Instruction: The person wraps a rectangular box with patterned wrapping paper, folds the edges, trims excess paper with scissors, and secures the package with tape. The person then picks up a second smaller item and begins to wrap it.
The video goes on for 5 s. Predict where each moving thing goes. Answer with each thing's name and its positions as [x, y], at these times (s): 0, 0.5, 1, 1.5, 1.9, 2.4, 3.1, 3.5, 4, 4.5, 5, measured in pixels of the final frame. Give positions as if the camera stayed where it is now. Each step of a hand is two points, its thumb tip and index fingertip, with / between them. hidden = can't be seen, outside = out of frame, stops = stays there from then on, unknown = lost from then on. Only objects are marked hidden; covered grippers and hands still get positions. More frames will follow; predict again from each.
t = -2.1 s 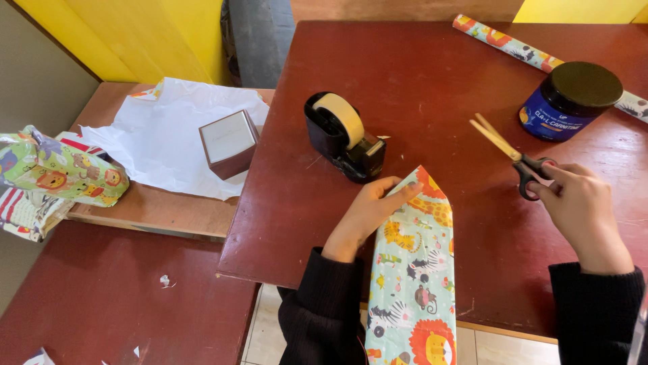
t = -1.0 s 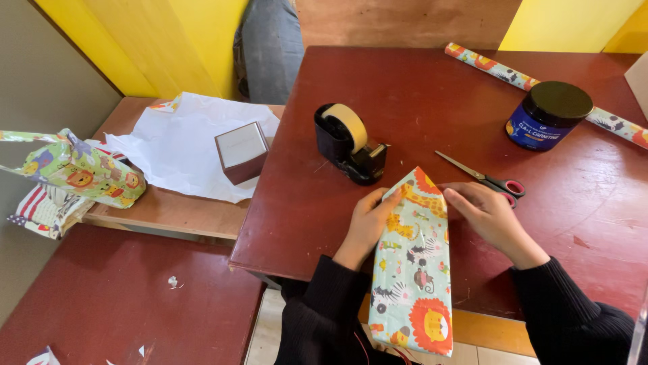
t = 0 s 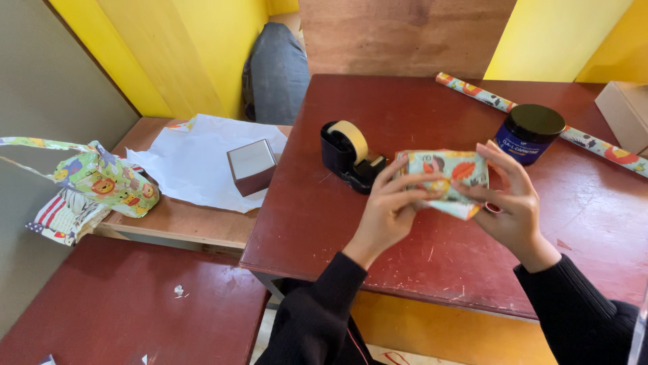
box wrapped in animal-print paper: [442, 180] [424, 195] [427, 196] [427, 193] [428, 193] [427, 193] [424, 190] [427, 191] [435, 189] [439, 169] [438, 166]
left hand: [422, 202]/[439, 198] [402, 251]/[403, 252] [417, 262]/[420, 254] [421, 258]/[418, 245] [417, 244]/[428, 224] [415, 247]/[427, 226] [417, 244]/[428, 224] [421, 239]/[425, 229] [413, 233]/[416, 213] [366, 180]/[365, 177] [423, 212]/[423, 182]
right hand: [460, 199]/[458, 185] [440, 257]/[442, 244] [444, 264]/[439, 254] [440, 256]/[435, 249] [447, 247]/[443, 242] [448, 246]/[445, 241] [444, 236]/[431, 215] [441, 235]/[430, 216] [445, 237]/[436, 215] [442, 208]/[439, 186] [442, 207]/[437, 184]

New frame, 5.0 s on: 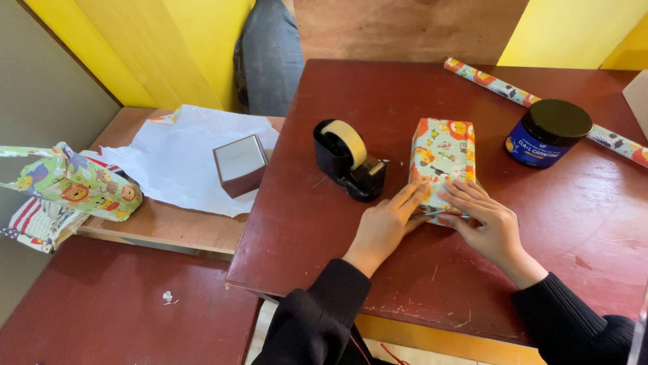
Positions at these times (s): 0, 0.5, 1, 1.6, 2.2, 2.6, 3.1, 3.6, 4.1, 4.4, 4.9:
box wrapped in animal-print paper: [443, 168] [443, 170] [445, 150] [454, 159] [469, 168] [488, 169] [499, 167] [501, 162] [495, 163] [476, 170] [473, 150]
left hand: [426, 219]/[426, 186] [424, 214]/[429, 186] [413, 210]/[429, 194] [422, 211]/[406, 166] [436, 213]/[411, 159] [500, 176]/[496, 136] [519, 170]/[507, 127] [512, 152]/[505, 124] [497, 143]/[501, 122] [464, 165]/[454, 126] [403, 178]/[386, 158]
right hand: [447, 214]/[441, 189] [452, 175]/[453, 178] [460, 184]/[467, 162] [456, 209]/[486, 183] [458, 216]/[472, 182] [458, 218]/[475, 178] [460, 220]/[476, 178] [459, 220]/[472, 181] [457, 221]/[476, 175] [458, 220]/[477, 179] [452, 200]/[480, 172]

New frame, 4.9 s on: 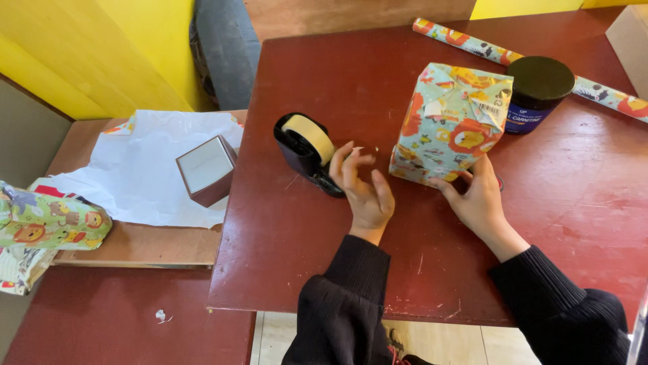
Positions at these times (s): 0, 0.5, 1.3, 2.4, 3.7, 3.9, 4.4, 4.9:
black tape dispenser: [310, 152] [310, 151] [323, 154] [321, 154] [314, 150] [304, 133] [304, 118] [304, 118]
left hand: [378, 170]/[355, 151] [319, 164]/[278, 131] [333, 175]/[286, 109] [329, 175]/[297, 113] [318, 168]/[280, 99] [312, 149]/[271, 87] [331, 144]/[308, 100] [400, 178]/[398, 125]
right hand: [435, 181]/[462, 148] [435, 165]/[507, 131] [351, 157]/[365, 157] [383, 171]/[383, 190] [396, 215]/[382, 203] [427, 215]/[425, 201] [459, 181]/[545, 131] [434, 176]/[471, 123]

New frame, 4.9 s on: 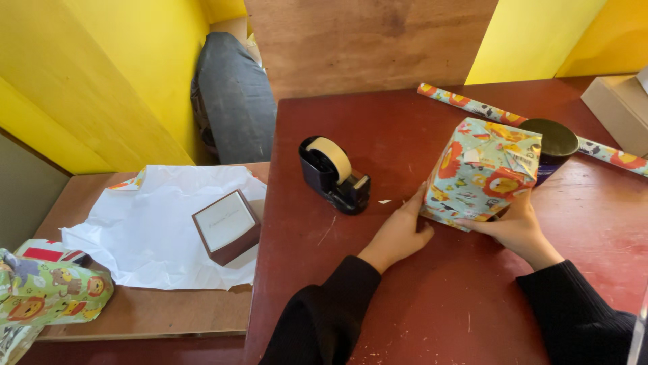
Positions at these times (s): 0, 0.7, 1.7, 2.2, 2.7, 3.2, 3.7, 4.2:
box wrapped in animal-print paper: [482, 174] [445, 200] [466, 196] [460, 191] [455, 191] stops
left hand: [434, 227]/[426, 176] [438, 264]/[428, 211] [431, 257]/[438, 249] [424, 243]/[426, 234] [441, 238]/[441, 219] stops
right hand: [464, 223]/[492, 172] [462, 206]/[499, 170] [466, 245]/[493, 186] [453, 247]/[488, 192] [485, 231]/[481, 217] [496, 238]/[491, 228] [489, 249]/[483, 214] [490, 239]/[485, 226]

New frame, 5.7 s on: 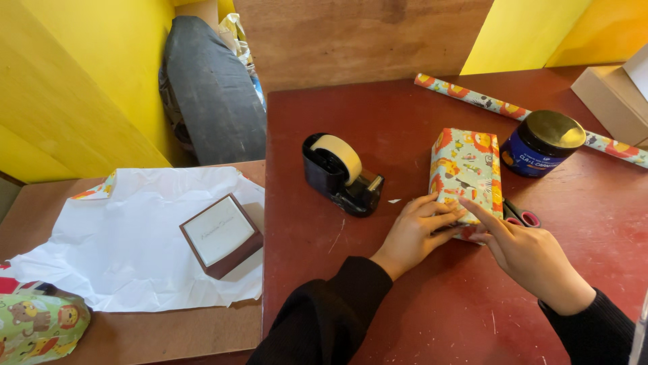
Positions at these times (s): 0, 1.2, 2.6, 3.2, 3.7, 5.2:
box wrapped in animal-print paper: [466, 182] [463, 182] [463, 175] [463, 169] [457, 166] [453, 161]
left hand: [454, 233]/[461, 214] [454, 233]/[461, 212] [463, 221]/[464, 208] [461, 210]/[463, 198] [452, 217]/[458, 195] [436, 207]/[453, 186]
right hand: [479, 238]/[467, 194] [472, 232]/[513, 171] [483, 227]/[500, 181] [482, 215]/[502, 177] [475, 222]/[498, 176] [463, 204]/[495, 178]

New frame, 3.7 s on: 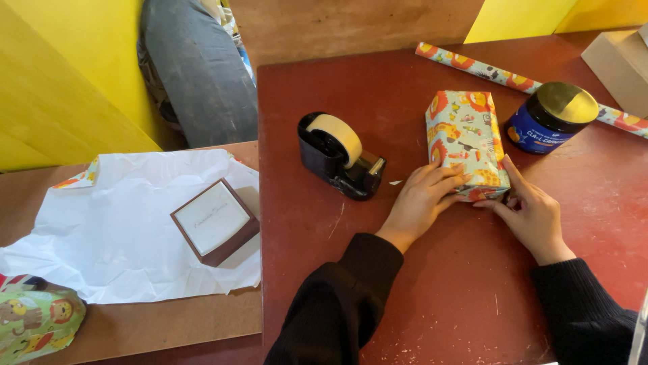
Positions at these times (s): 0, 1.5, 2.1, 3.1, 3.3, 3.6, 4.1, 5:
left hand: [460, 199]/[467, 176] [442, 189]/[462, 166] [428, 185]/[385, 151] [378, 190]/[308, 134] stops
right hand: [482, 203]/[508, 154] [470, 185]/[505, 157] [465, 199]/[481, 179] [371, 153]/[379, 158] [387, 156]/[399, 168] [391, 165]/[393, 179] [400, 171]/[395, 184] [393, 174]/[384, 181]

